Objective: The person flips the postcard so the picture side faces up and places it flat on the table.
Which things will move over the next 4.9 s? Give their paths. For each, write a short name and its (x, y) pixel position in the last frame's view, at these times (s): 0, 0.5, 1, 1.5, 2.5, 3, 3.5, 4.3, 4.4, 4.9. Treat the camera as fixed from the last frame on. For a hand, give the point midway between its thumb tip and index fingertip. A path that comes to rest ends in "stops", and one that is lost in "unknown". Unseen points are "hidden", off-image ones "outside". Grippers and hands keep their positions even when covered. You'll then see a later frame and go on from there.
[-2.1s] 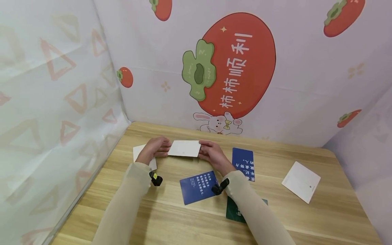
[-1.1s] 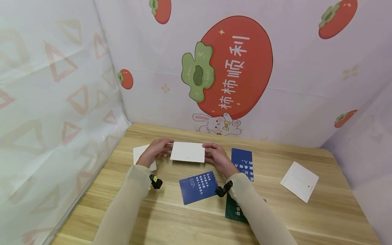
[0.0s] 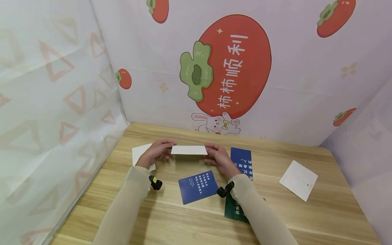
green postcard with white back: (189, 150) (191, 148) (192, 141) (191, 147) (193, 146) (192, 148) (192, 153) stops
left hand: (174, 144) (175, 144) (175, 144) (176, 143) (174, 138) (175, 143) (176, 144) (167, 141) (165, 140) (149, 138)
right hand: (206, 147) (206, 146) (207, 146) (207, 148) (210, 148) (209, 149) (213, 149) (204, 151) (201, 151) (190, 155)

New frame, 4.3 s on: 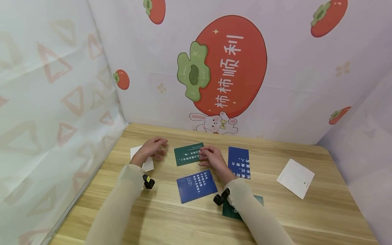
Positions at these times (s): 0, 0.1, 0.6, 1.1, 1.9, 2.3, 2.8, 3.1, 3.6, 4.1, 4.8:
left hand: (165, 141) (163, 140) (147, 138) (134, 140) (127, 145) (129, 144) stops
right hand: (201, 150) (199, 151) (188, 154) (172, 158) (153, 161) (149, 170) (150, 168) (150, 169) (149, 168) (148, 168) (152, 162)

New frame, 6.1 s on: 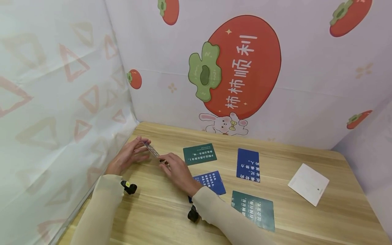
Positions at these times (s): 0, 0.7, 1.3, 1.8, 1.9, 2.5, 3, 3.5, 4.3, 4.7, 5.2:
blue postcard with white back: (154, 151) (155, 155) (156, 160) (157, 161) (158, 161) (159, 164) stops
left hand: (144, 140) (144, 139) (143, 142) (146, 146) (147, 147) (149, 149) (151, 148) (163, 148) (196, 153) (211, 155) (228, 161)
right hand: (157, 163) (156, 165) (160, 170) (162, 172) (162, 172) (164, 173) (167, 175) (174, 174) (203, 169) (221, 170) (244, 173)

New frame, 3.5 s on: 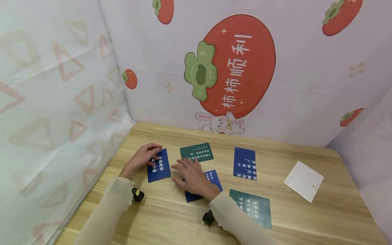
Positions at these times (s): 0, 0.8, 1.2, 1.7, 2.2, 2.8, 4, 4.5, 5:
left hand: (160, 148) (193, 153) (208, 155) (225, 160) (242, 164) (260, 174) (288, 182) (289, 182) (285, 182)
right hand: (172, 174) (200, 169) (218, 169) (241, 171) (260, 173) (287, 172) (304, 173) (306, 171) (317, 167)

